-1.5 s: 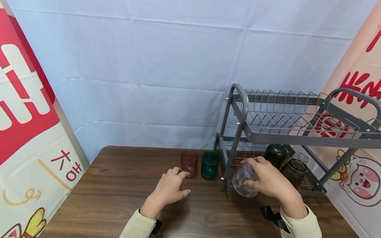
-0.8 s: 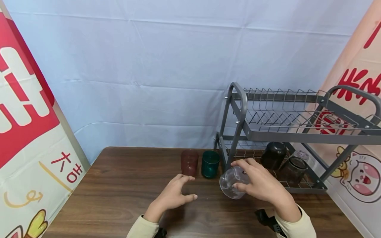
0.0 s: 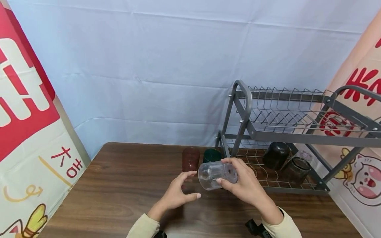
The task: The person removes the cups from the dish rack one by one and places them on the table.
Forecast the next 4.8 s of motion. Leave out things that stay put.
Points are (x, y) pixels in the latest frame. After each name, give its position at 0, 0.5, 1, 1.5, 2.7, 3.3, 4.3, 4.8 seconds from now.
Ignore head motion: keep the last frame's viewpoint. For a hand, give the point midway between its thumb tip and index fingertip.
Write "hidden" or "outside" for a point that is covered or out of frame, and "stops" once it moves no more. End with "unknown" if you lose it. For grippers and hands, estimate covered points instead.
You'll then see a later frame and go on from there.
clear faceted glass: (218, 175) (211, 172) (206, 175) (201, 177) (193, 179) (182, 177) (174, 171) (170, 169)
left hand: (203, 182) (199, 173) (197, 171) (196, 171) (191, 172) (186, 170) (180, 167) (178, 164)
right hand: (224, 171) (220, 169) (217, 171) (213, 174) (214, 177) (218, 191) (237, 186) (242, 182)

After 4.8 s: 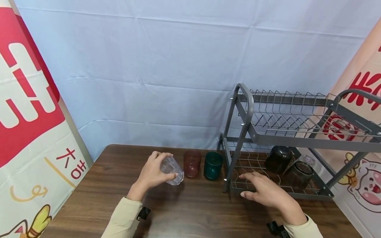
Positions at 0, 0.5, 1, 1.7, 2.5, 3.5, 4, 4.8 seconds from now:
left hand: (180, 166) (177, 163) (175, 163) (178, 158) (180, 156) stops
right hand: (244, 185) (249, 182) (256, 177) (263, 167) (269, 157) (272, 151) (276, 150) (277, 150)

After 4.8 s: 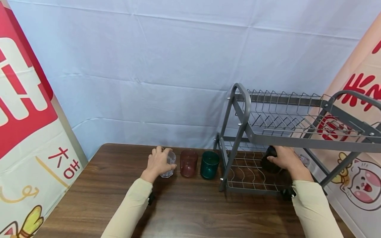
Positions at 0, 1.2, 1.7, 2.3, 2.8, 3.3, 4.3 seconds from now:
black rounded cup: (272, 160) (270, 161) (269, 165) (264, 170) (259, 173) (253, 174) (239, 181)
left hand: (179, 157) (173, 158) (173, 163) (174, 168) (174, 171) (175, 174) (182, 179)
right hand: (273, 149) (271, 148) (270, 156) (266, 161) (261, 165) (256, 166) (242, 172)

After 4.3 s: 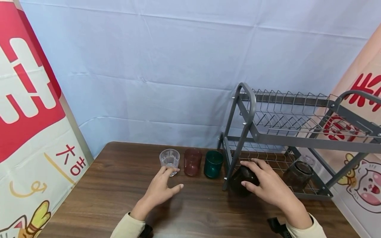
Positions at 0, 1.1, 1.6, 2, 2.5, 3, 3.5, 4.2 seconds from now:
black rounded cup: (243, 180) (233, 180) (229, 180) (225, 180) (219, 182) (216, 184) (213, 184) (202, 179)
left hand: (186, 177) (198, 181) (201, 181) (205, 183) (210, 183) (212, 185) (210, 184) (205, 178)
right hand: (246, 172) (240, 174) (240, 172) (238, 172) (233, 175) (231, 177) (231, 177) (234, 181)

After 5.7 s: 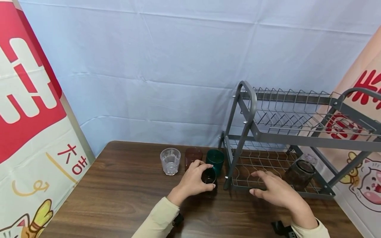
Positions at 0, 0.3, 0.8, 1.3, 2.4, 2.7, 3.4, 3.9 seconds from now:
black rounded cup: (208, 177) (210, 177) (212, 176) (215, 176) (218, 177) (218, 178) (217, 180) (216, 180)
left hand: (218, 175) (220, 174) (222, 173) (225, 173) (228, 175) (228, 175) (223, 177) (219, 179)
right hand: (254, 183) (260, 181) (267, 176) (276, 171) (290, 169) (292, 168) (296, 167) (297, 167)

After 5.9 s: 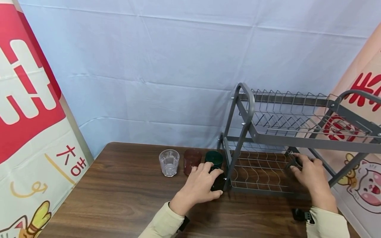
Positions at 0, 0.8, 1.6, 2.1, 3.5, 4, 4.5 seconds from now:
smoky gray glass: (294, 170) (290, 172) (278, 173) (267, 176) (243, 182) (232, 180) (225, 181)
left hand: (227, 180) (222, 183) (212, 182) (210, 180) (201, 178) (207, 179) (212, 179)
right hand: (300, 160) (294, 167) (284, 168) (272, 172) (253, 180) (244, 180) (238, 179)

